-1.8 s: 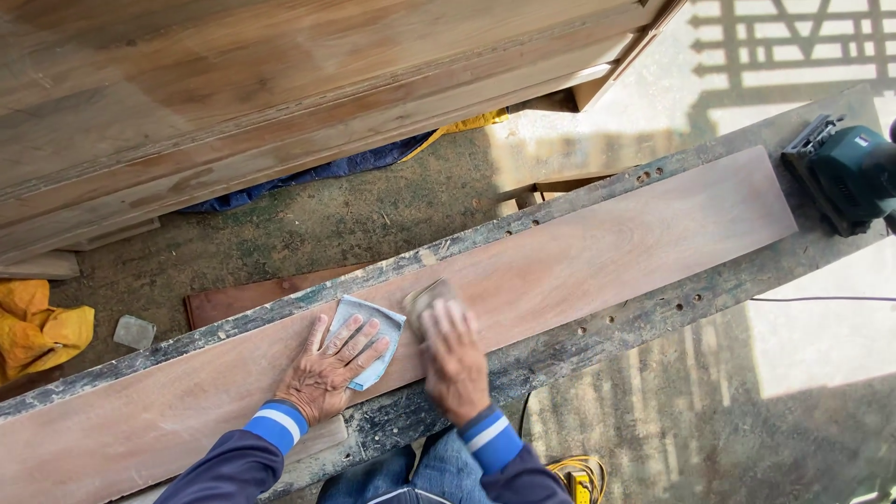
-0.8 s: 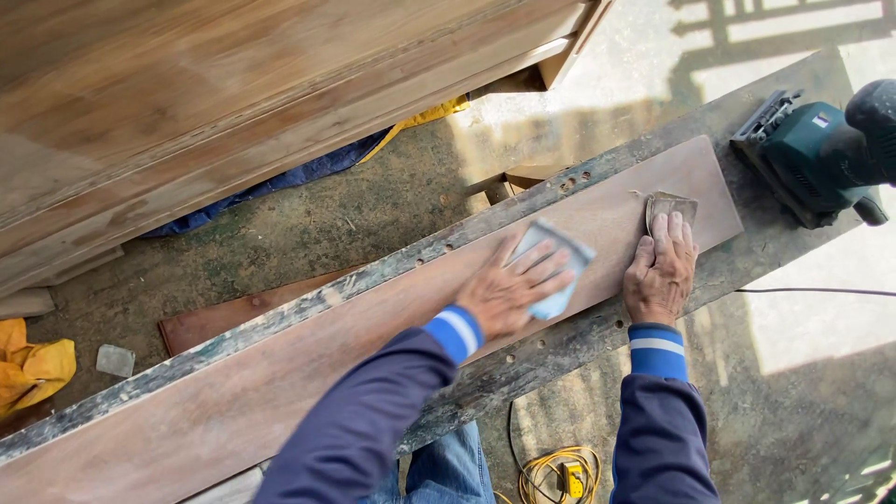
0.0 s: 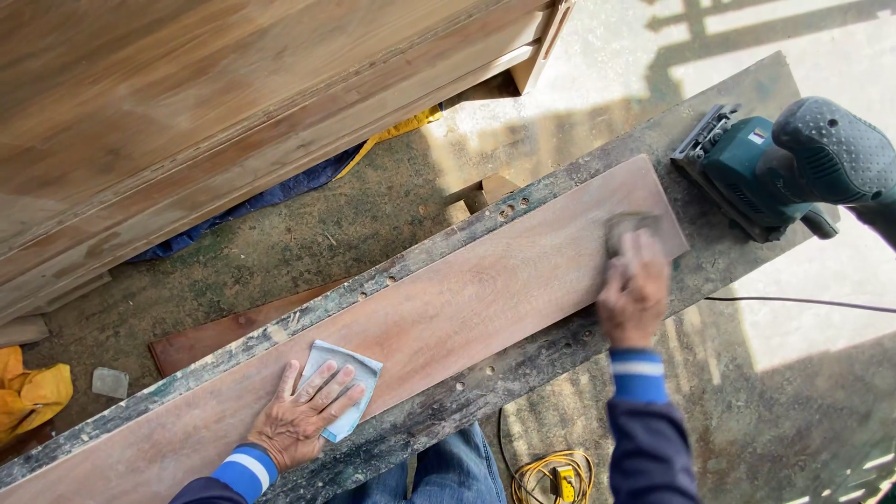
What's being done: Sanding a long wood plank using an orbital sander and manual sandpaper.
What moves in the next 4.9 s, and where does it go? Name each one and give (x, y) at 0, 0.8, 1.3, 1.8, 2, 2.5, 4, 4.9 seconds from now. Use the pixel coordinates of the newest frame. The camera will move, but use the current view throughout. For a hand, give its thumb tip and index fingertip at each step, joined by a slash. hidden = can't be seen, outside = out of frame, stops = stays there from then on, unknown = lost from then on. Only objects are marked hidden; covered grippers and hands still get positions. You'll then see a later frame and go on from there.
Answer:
light blue sandpaper sheet: (337, 389) (341, 389) (575, 242) (317, 403) (283, 421) (202, 478) (154, 487) (150, 488)
brown folded sandpaper pad: (633, 239) (612, 212) (671, 233) (413, 398) (543, 319) (261, 493) (392, 330) (228, 476)
left hand: (344, 429)/(361, 387) (345, 428)/(365, 391) (566, 289)/(594, 249) (334, 436)/(345, 391) (299, 455)/(308, 414) outside/(224, 473) outside/(173, 482) outside/(168, 483)
right hand: (607, 263)/(613, 241) (589, 239)/(600, 212) (646, 254)/(659, 230) (422, 431)/(413, 398) (528, 347)/(532, 320) outside/(264, 486) (370, 352)/(371, 329) (232, 503)/(231, 473)

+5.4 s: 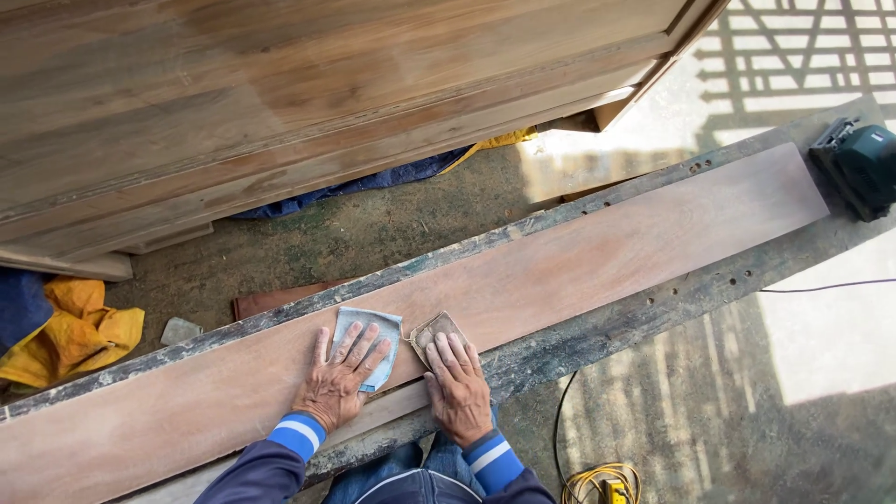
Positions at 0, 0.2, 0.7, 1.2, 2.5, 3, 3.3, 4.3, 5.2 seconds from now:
light blue sandpaper sheet: (365, 347) (369, 346) (323, 348) (259, 377) (256, 375) (147, 412) (145, 413) (133, 411) (432, 305)
brown folded sandpaper pad: (438, 340) (529, 282) (450, 290) (367, 320) (377, 331) (282, 372) (304, 335) (349, 307) (653, 232)
left hand: (372, 387)/(388, 341) (373, 388)/(389, 342) (347, 380)/(345, 337) (307, 374)/(270, 350) (292, 372)/(245, 355) (203, 400)/(148, 388) (202, 400)/(148, 388) (195, 397)/(146, 385) (465, 316)/(454, 287)
right hand: (447, 359)/(453, 331) (514, 303)/(519, 281) (455, 317)/(449, 291) (392, 341)/(370, 322) (405, 353)/(373, 338) (328, 397)/(280, 375) (323, 365)/(295, 344) (360, 336)/(345, 310) (646, 257)/(642, 235)

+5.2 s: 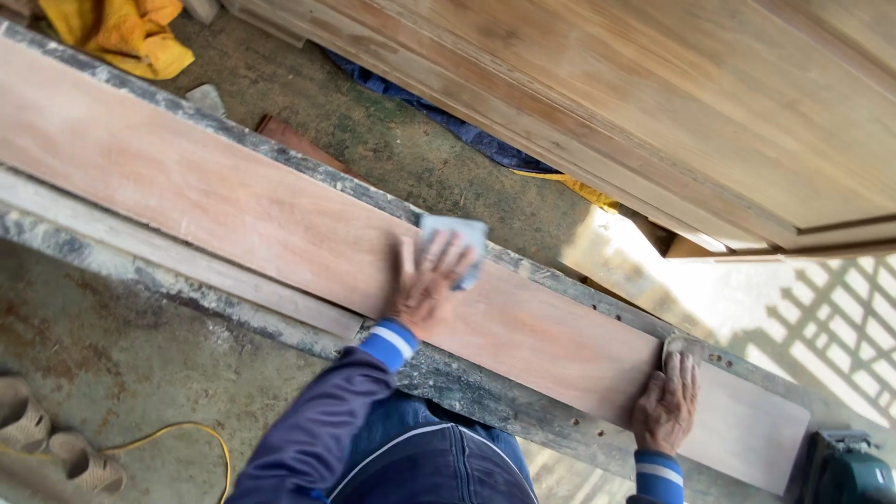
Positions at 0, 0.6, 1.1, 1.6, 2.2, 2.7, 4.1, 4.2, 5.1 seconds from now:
light blue sandpaper sheet: (451, 251) (397, 238) (253, 185) (178, 115) (122, 67) (125, 67) (316, 148) (313, 154) (312, 162)
brown folded sandpaper pad: (682, 358) (570, 370) (471, 327) (242, 240) (320, 255) (298, 253) (334, 258) (416, 283) (536, 291)
left hand: (467, 284)/(483, 252) (401, 257)/(410, 229) (298, 206)/(270, 167) (214, 144)/(195, 101) (163, 106)/(145, 56) (161, 111)/(142, 57) (336, 200)/(340, 147) (332, 202)/(337, 151) (330, 203)/(337, 164)
right hand: (657, 373)/(669, 353) (558, 402)/(556, 375) (476, 362)/(458, 335) (245, 279)/(229, 247) (305, 289)/(310, 256) (279, 292)/(279, 257) (324, 299)/(339, 264) (396, 316)/(412, 287) (507, 300)/(533, 282)

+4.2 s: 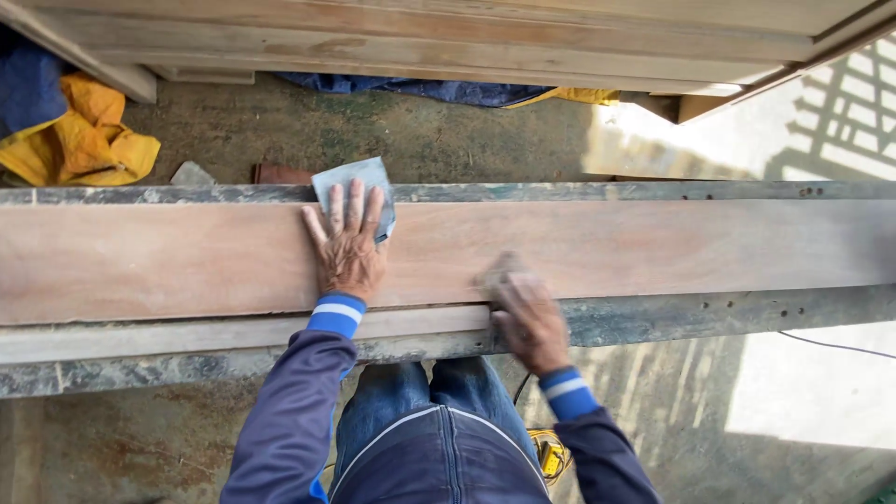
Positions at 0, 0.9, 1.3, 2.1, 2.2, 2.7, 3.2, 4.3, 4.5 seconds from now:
light blue sandpaper sheet: (354, 200) (358, 209) (355, 208) (354, 198) (356, 197) (487, 238) (700, 253) (629, 257) (607, 264)
brown folded sandpaper pad: (504, 277) (613, 235) (714, 216) (564, 236) (541, 256) (700, 231) (862, 245) hidden hidden
left hand: (388, 237)/(378, 187) (388, 239)/(380, 200) (382, 241)/(374, 200) (381, 236)/(374, 195) (381, 235)/(374, 194) (507, 273)/(510, 233) (697, 293)/(726, 252) (632, 287)/(646, 253) (623, 293)/(626, 261)
right hand: (499, 314)/(504, 282) (589, 255)/(607, 228) (675, 227)/(688, 208) (553, 265)/(569, 236) (514, 289)/(528, 257) (673, 255)/(697, 230) (837, 251)/(855, 237) unknown

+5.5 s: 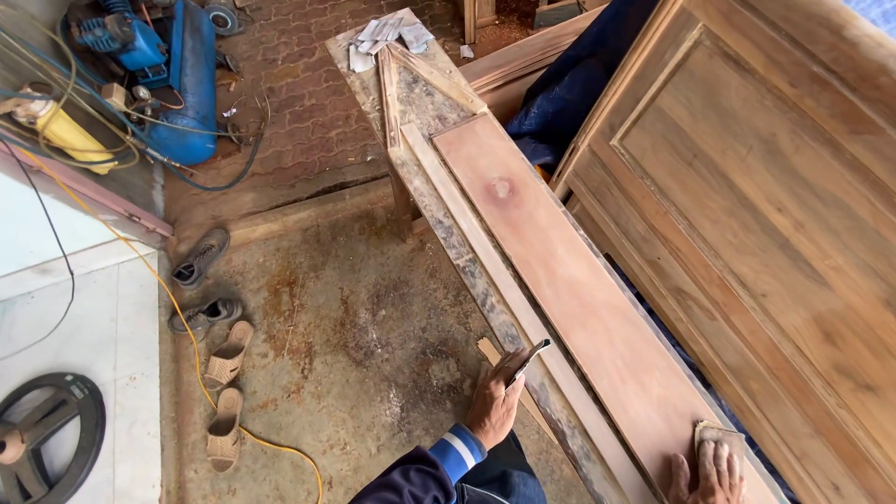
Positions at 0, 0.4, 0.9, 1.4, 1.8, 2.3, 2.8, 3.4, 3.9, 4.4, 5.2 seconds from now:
light blue sandpaper sheet: (526, 363) (500, 258) (464, 145) (464, 143) (464, 142) (465, 143) (493, 139) (497, 142) (507, 143) (504, 141) (482, 162)
brown folded sandpaper pad: (718, 448) (618, 298) (561, 204) (525, 135) (565, 175) (615, 251) (609, 279) (586, 291) (505, 214) (495, 163) (619, 276)
left hand: (520, 374)/(524, 351) (491, 271)/(497, 244) (462, 160)/(476, 136) (450, 162)/(477, 140) (451, 165)/(478, 139) (452, 165)/(480, 138) (479, 159)/(511, 139) (481, 163)/(514, 144) (493, 157)/(517, 150) (491, 158)/(514, 150) (460, 172)/(493, 164)
right hand: (674, 453)/(706, 439) (591, 315)/(612, 294) (536, 218)/(554, 202) (509, 147)/(523, 132) (538, 178)/(561, 169) (595, 248)/(614, 246) (586, 279)/(609, 274) (559, 282)/(587, 288) (473, 220)/(495, 208) (469, 178)/(487, 162) (589, 269)/(610, 271)

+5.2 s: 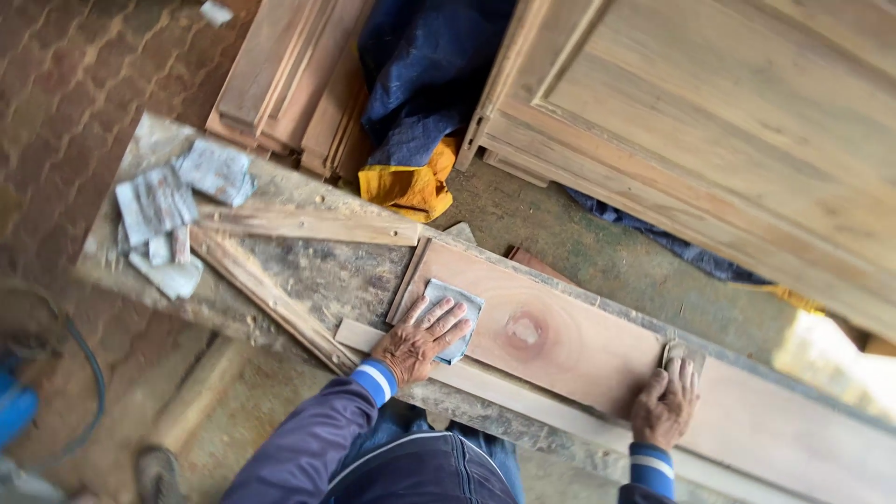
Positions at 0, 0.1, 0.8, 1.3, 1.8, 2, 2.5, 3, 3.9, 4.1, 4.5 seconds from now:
light blue sandpaper sheet: (448, 319) (445, 316) (495, 348) (505, 360) (504, 369) (498, 358) (487, 365) (460, 312) (406, 243) (382, 296) (416, 231)
brown folded sandpaper pad: (682, 364) (637, 334) (416, 239) (406, 269) (376, 299) (395, 267) (404, 271) (555, 327) (555, 340) stops
left hand: (433, 348)/(466, 318) (438, 345)/(468, 316) (493, 385)/(516, 350) (499, 395)/(529, 359) (502, 394)/(522, 362) (493, 396)/(520, 363) (489, 405)/(516, 364) (471, 348)/(482, 312) (423, 263)/(418, 227) (398, 314)/(398, 282) (435, 248)/(428, 215)
right hand: (646, 368)/(662, 352) (610, 351)/(621, 329) (423, 279)/(410, 251) (415, 306)/(400, 278) (385, 335)/(371, 306) (408, 310)/(387, 288) (433, 290)/(401, 287) (546, 353)/(544, 330) stops

